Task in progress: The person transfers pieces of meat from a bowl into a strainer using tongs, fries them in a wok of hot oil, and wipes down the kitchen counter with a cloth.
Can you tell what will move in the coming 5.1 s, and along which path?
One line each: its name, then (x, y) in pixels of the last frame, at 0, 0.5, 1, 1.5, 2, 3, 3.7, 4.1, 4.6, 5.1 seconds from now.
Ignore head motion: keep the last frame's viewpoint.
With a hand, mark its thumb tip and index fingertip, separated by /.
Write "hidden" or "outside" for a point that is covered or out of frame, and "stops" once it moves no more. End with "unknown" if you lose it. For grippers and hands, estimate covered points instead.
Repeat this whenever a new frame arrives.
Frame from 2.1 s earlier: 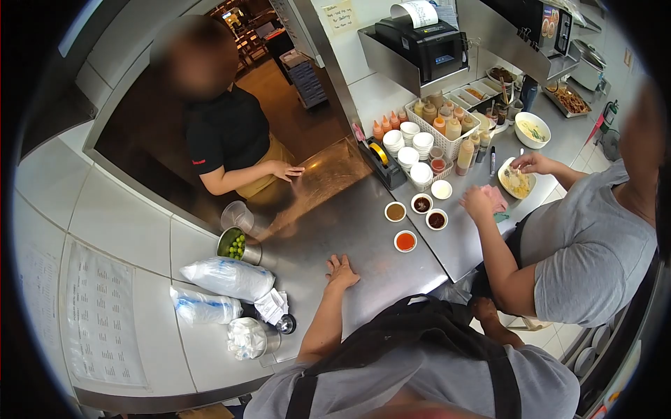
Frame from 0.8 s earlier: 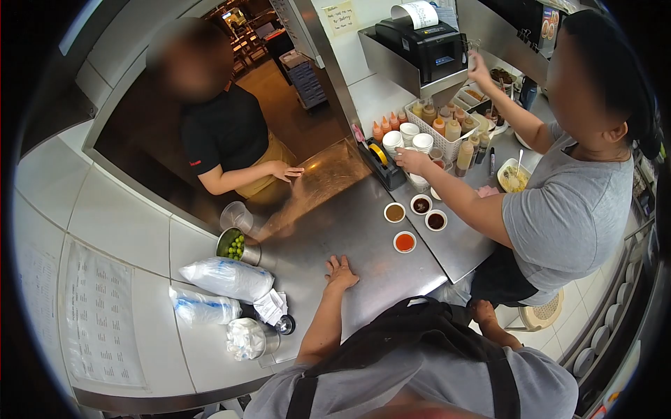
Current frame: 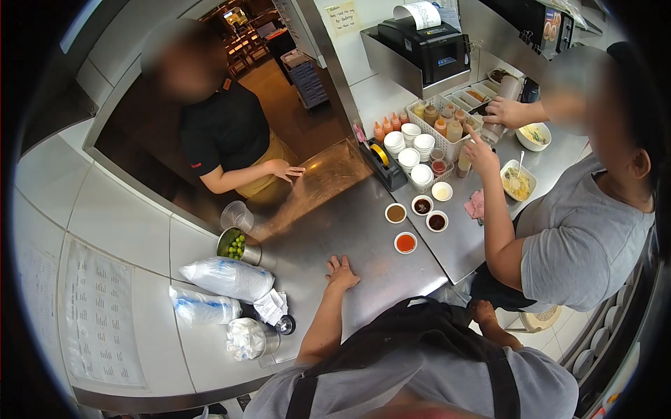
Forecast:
right hand: (473, 307)/(471, 307) (474, 307)/(472, 306) (472, 307)/(471, 305) (472, 308)/(471, 307) (472, 308)/(472, 307) (481, 322)/(480, 321) (500, 396)/(500, 394) outside outside outside

